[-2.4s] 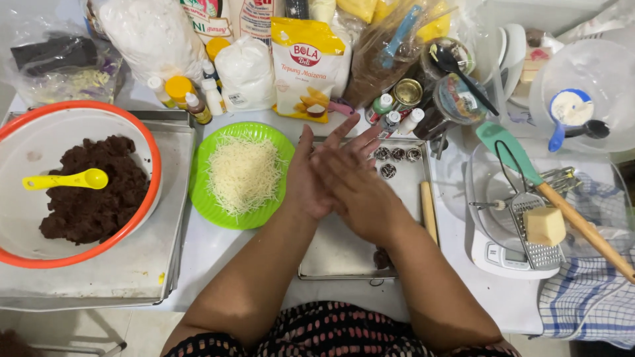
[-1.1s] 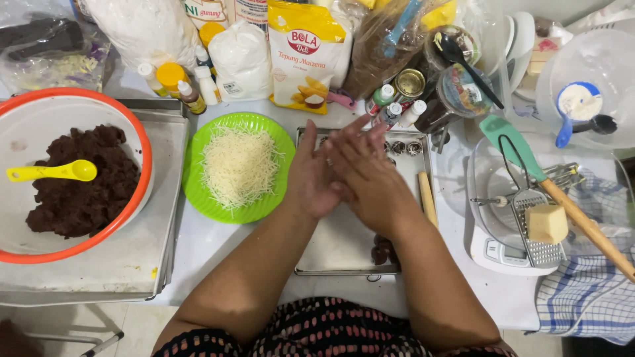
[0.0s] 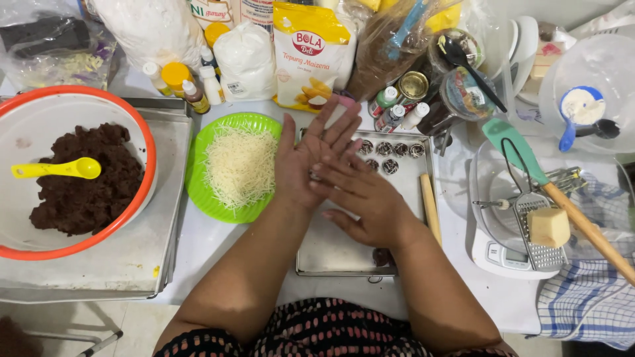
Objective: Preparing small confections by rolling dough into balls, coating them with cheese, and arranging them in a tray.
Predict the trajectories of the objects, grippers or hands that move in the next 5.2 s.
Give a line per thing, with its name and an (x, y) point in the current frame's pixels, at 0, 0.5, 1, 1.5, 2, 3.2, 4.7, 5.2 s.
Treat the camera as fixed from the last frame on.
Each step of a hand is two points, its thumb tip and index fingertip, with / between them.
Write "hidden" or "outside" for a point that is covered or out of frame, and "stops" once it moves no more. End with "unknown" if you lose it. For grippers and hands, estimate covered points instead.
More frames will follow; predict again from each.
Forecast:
wooden stick: (431, 208) (431, 208) (431, 208) (431, 208) (431, 208) hidden (448, 179) (451, 174)
left hand: (285, 114)/(336, 99) (299, 117)/(346, 105) (302, 116)/(353, 101) (316, 122)/(364, 109) (319, 124)/(365, 114) (309, 122)/(352, 111) (311, 120)/(353, 111) (316, 121)/(358, 112)
right hand: (319, 216)/(310, 187) (322, 202)/(312, 173) (344, 174)/(346, 152) (327, 189)/(329, 157) (339, 175)/(339, 152) (431, 203)/(425, 186) (454, 174)/(473, 135) (401, 168)/(392, 148)

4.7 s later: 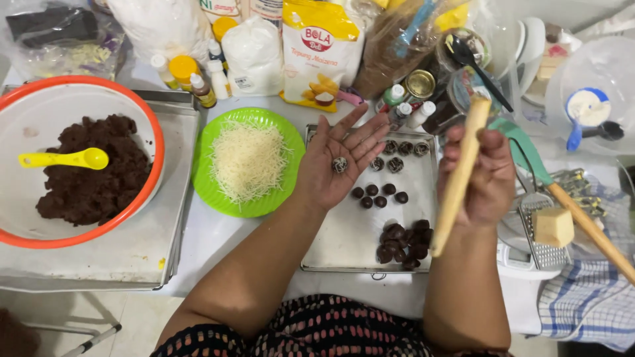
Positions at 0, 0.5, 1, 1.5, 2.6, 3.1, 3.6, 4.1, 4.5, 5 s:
wooden stick: (460, 176) (465, 170) (466, 148) (467, 109) (465, 153) (435, 167) (428, 176) (426, 180) (430, 177) (425, 181)
cheese-coated chocolate dough ball: (339, 165) (343, 167) (344, 165) (344, 163) (344, 164) (344, 166) (346, 167) (348, 170) stops
left hand: (322, 115)/(365, 107) (326, 116)/(368, 108) (330, 114)/(371, 107) (327, 114)/(369, 104) (326, 114)/(365, 106) (327, 114)/(369, 106) (328, 114)/(375, 106) (332, 115)/(382, 110) (337, 118)/(387, 114) (337, 119)/(389, 117)
right hand: (464, 172)/(485, 132) (412, 164)/(403, 144) (423, 152)/(406, 141) (414, 148)/(439, 115) (468, 158)/(465, 143) (398, 170)/(424, 156) (386, 181)/(412, 167) (383, 183)/(412, 167) (386, 183)/(412, 161) (375, 186)/(401, 171)

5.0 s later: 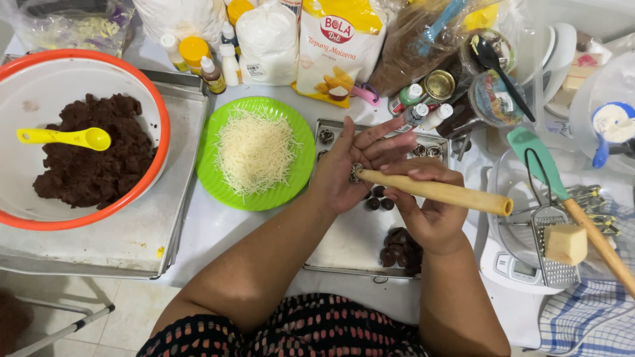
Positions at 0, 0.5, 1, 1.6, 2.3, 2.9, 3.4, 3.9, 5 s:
wooden stick: (435, 190) (435, 191) (436, 191) (458, 193) (438, 197) (441, 195) (473, 168) (371, 176) (378, 177)
left hand: (345, 117)/(400, 119) (347, 119)/(403, 122) (347, 120)/(404, 123) (344, 116)/(404, 116) (345, 118)/(407, 117) (344, 115)/(406, 116) (344, 116)/(405, 117) (349, 121)/(408, 123) (326, 114)/(387, 99)
right hand: (381, 191)/(409, 178) (381, 191)/(411, 179) (379, 192)/(412, 177) (398, 192)/(434, 178) (377, 194)/(411, 180) (380, 193)/(415, 179) (443, 173)/(444, 163) (365, 178)/(370, 166) (357, 182)/(369, 158)

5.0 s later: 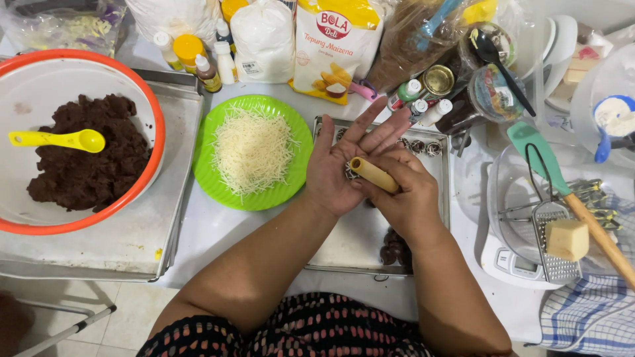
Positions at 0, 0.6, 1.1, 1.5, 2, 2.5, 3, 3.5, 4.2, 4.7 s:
wooden stick: (375, 176) (387, 172) (373, 185) (450, 134) (422, 142) (420, 143) (421, 138) (382, 158) (371, 164) (403, 151)
cheese-coated chocolate dough ball: (351, 172) (353, 170) (348, 181) (430, 153) (421, 167) (418, 166) (418, 168) hidden hidden hidden
left hand: (322, 113)/(384, 97) (317, 113)/(382, 96) (325, 116)/(387, 101) (306, 110)/(363, 89) (297, 104)/(351, 82) (266, 93)/(312, 64) (267, 89)/(306, 63) (270, 90)/(308, 64) (274, 90)/(314, 66) (276, 92)/(315, 68)
right hand: (355, 181)/(366, 157) (364, 181)/(374, 159) (357, 189)/(363, 166) (431, 153)/(443, 137) (427, 169)/(432, 156) (424, 165)/(430, 163) (424, 161)/(422, 157) (394, 183)/(381, 176) (384, 185)/(385, 184) (412, 178)/(401, 172)

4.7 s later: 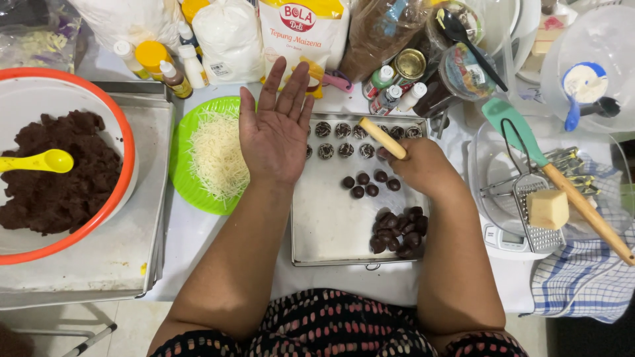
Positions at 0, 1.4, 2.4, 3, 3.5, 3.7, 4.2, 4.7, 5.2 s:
wooden stick: (383, 138) (399, 127) (396, 128) (410, 122) (407, 124) (413, 119) (434, 108) (433, 110) (427, 110)
chocolate dough ball: (348, 182) (348, 182) (348, 182) (348, 182) (348, 182) (348, 182) (348, 182) (341, 163) (247, 148)
left hand: (244, 90)/(282, 61) (248, 89)/(285, 63) (250, 90)/(288, 64) (252, 90)/(289, 64) (253, 91)/(290, 66) (255, 91)/(292, 66) (341, 182)/(356, 178) (339, 172)/(348, 150) (247, 165)/(238, 147)
right hand: (394, 163)/(384, 159) (406, 156)/(400, 157) (401, 157)/(397, 157) (420, 152)/(417, 158) (418, 154)/(413, 158) (415, 141)/(422, 145) (422, 121)/(423, 125) (418, 122)/(421, 125) (414, 123)/(416, 124)

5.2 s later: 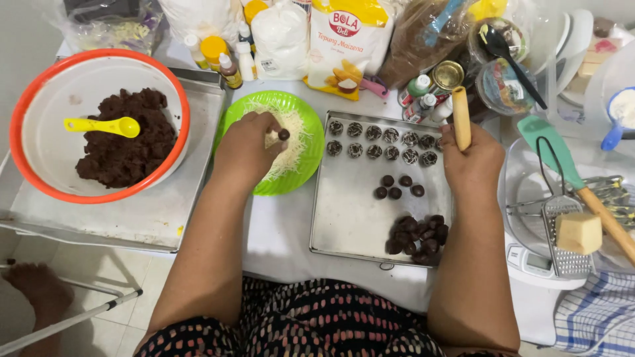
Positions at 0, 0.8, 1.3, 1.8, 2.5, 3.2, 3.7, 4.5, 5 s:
chocolate dough ball: (284, 135) (282, 133) (288, 134) (286, 135) (284, 136) (282, 135) (283, 133) (276, 132) (273, 119)
left hand: (282, 150)/(276, 133) (285, 143)/(286, 130) (284, 130)/(284, 123) (276, 124)/(272, 113) (275, 119)/(273, 114) (273, 125)/(276, 120) (277, 127)/(279, 118) (269, 116)/(273, 107) (277, 124)/(276, 106)

